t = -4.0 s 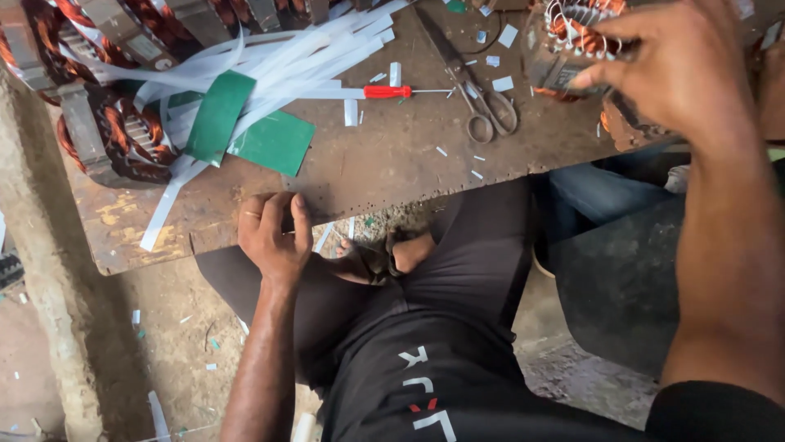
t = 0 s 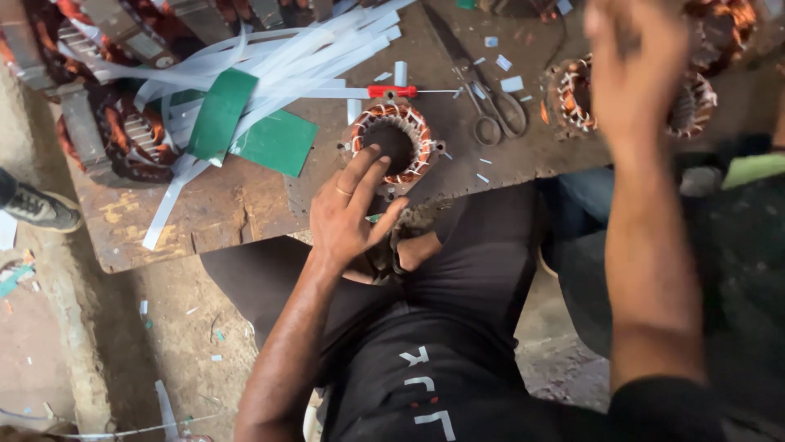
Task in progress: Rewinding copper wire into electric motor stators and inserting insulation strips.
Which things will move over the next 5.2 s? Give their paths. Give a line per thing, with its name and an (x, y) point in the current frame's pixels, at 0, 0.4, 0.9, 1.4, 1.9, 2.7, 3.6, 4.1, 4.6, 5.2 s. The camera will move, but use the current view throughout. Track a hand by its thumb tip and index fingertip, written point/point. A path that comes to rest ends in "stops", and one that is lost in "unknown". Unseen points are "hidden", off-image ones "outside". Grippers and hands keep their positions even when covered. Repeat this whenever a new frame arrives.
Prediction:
copper-wound stator laced on one side: (391, 145) (393, 143) (366, 153) (370, 147) (371, 157) (367, 162) (365, 164) (366, 165) (367, 174) (368, 179)
left hand: (404, 198)/(384, 158) (410, 196)/(396, 160) (297, 181)/(285, 166) (355, 191)/(357, 162) (367, 210)/(356, 184) (356, 212)/(350, 189) (360, 216)/(354, 189) (353, 213)/(345, 182) (354, 230)/(351, 192) (364, 231)/(358, 203)

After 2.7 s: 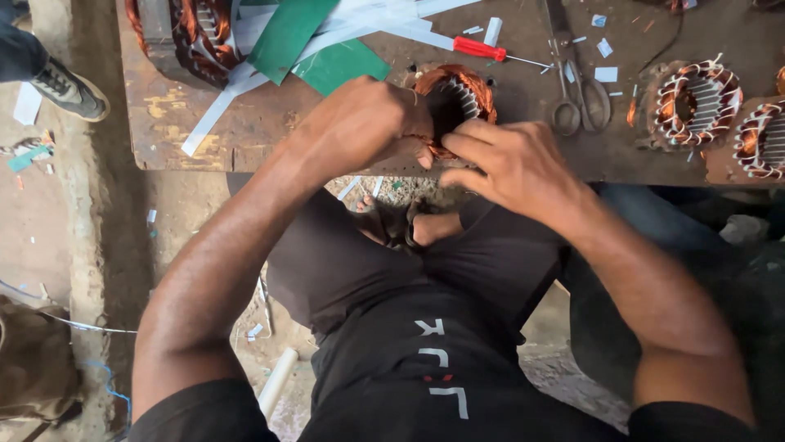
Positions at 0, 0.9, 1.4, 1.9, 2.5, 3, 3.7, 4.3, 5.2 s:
copper-wound stator laced on one side: (451, 113) (449, 114) (451, 115) (446, 126) (447, 131) (455, 127) stops
left hand: (425, 163)/(424, 137) (427, 168)/(428, 139) (423, 162)/(423, 128) (414, 182)/(423, 141) (427, 185)/(428, 154) (429, 181)/(422, 139) (419, 166)/(428, 142) (432, 176)/(434, 153) (435, 190)/(445, 150)
right hand: (448, 188)/(451, 141) (445, 167)/(457, 143) (451, 165)/(448, 146) (494, 157)/(466, 139) (451, 183)/(457, 156) (449, 181)/(454, 158) (479, 177)/(463, 147) (451, 179)/(465, 157) (502, 167)/(477, 146)

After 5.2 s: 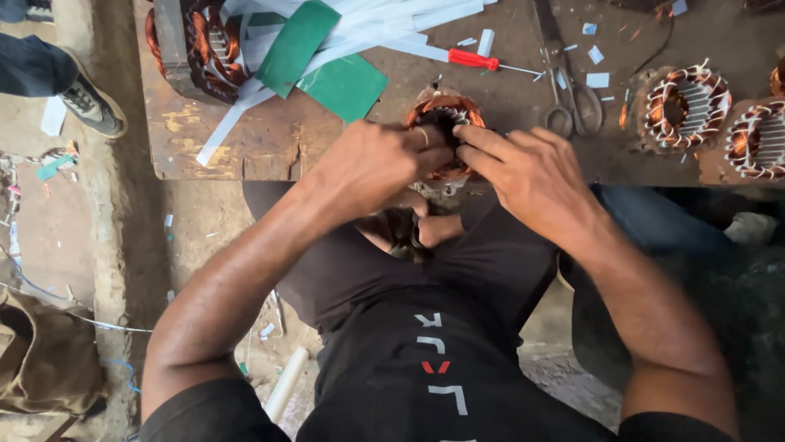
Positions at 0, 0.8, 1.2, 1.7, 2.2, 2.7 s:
left hand: (424, 200)/(434, 162) (429, 186)/(427, 152) (420, 131)/(427, 113) (476, 208)/(480, 149) (454, 196)/(459, 172) (455, 195)/(464, 178)
right hand: (488, 178)/(463, 158) (469, 173)/(476, 158) (461, 133)/(483, 136) (489, 167)/(500, 145) (478, 172)/(485, 164) (485, 174)/(490, 174)

